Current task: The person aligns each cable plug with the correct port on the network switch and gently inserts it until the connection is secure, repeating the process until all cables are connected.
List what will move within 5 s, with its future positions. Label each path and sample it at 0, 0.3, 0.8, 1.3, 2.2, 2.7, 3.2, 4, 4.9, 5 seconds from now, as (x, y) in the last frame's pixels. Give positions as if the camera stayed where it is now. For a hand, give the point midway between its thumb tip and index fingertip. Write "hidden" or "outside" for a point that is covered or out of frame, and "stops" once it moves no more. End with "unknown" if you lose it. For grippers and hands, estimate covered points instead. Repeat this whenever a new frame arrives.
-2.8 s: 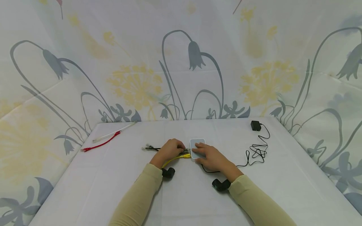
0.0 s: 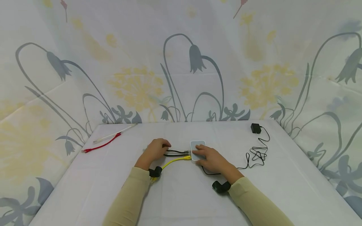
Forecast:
white network cable: (115, 133) (115, 133) (115, 133) (115, 133) (115, 133) (115, 133) (115, 133) (117, 139) (120, 142) (121, 143)
left hand: (171, 147) (165, 144) (155, 140) (143, 140) (127, 137) (122, 137) (120, 139) (118, 144) (119, 146) (121, 144)

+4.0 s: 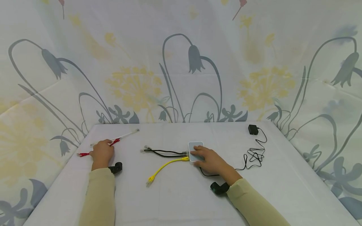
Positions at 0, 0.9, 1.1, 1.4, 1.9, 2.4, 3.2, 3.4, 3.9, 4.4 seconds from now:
red network cable: (100, 149) (102, 150) (103, 150) (104, 149) (108, 148) (112, 147) (121, 146) (124, 146) (129, 145) (135, 145)
left hand: (115, 144) (116, 146) (118, 145) (121, 146) (126, 144) (130, 142) (139, 141) (141, 142) (146, 142) (152, 142)

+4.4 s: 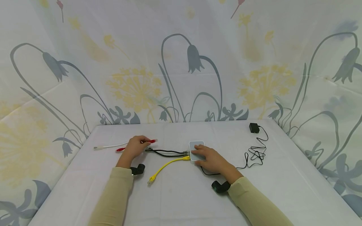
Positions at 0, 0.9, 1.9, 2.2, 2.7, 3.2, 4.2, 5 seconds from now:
red network cable: (136, 145) (145, 146) (154, 145) (157, 145) (161, 145) (164, 146) (167, 149) (167, 150)
left hand: (153, 143) (162, 145) (171, 144) (173, 144) (177, 145) (180, 146) (184, 149) (184, 149)

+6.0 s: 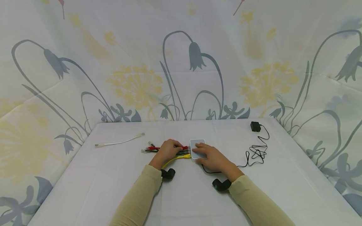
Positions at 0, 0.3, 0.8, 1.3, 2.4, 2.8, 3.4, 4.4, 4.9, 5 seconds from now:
left hand: (185, 148) (185, 148) (185, 147) (186, 147) (187, 147) (187, 146) (187, 147) (179, 143) (171, 139) (170, 139)

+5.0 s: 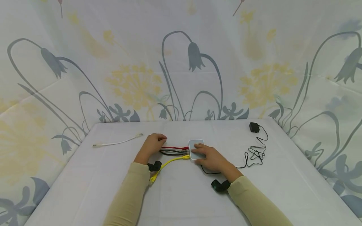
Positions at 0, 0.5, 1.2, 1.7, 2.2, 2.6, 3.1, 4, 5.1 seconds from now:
white network cable: (118, 143) (118, 143) (118, 143) (118, 143) (118, 143) (118, 143) (119, 142) (117, 145) (125, 147)
left hand: (168, 139) (160, 135) (150, 131) (143, 131) (140, 135) (139, 137) (137, 138) (137, 140) (147, 136)

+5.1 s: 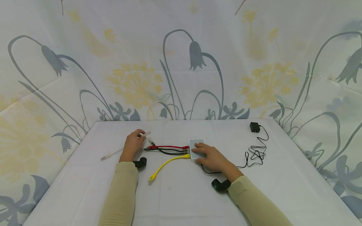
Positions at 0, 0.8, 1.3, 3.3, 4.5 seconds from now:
white network cable: (126, 146) (132, 145) (135, 144) (149, 143) (159, 145)
left hand: (147, 135) (153, 136) (156, 136) (172, 141) (180, 143)

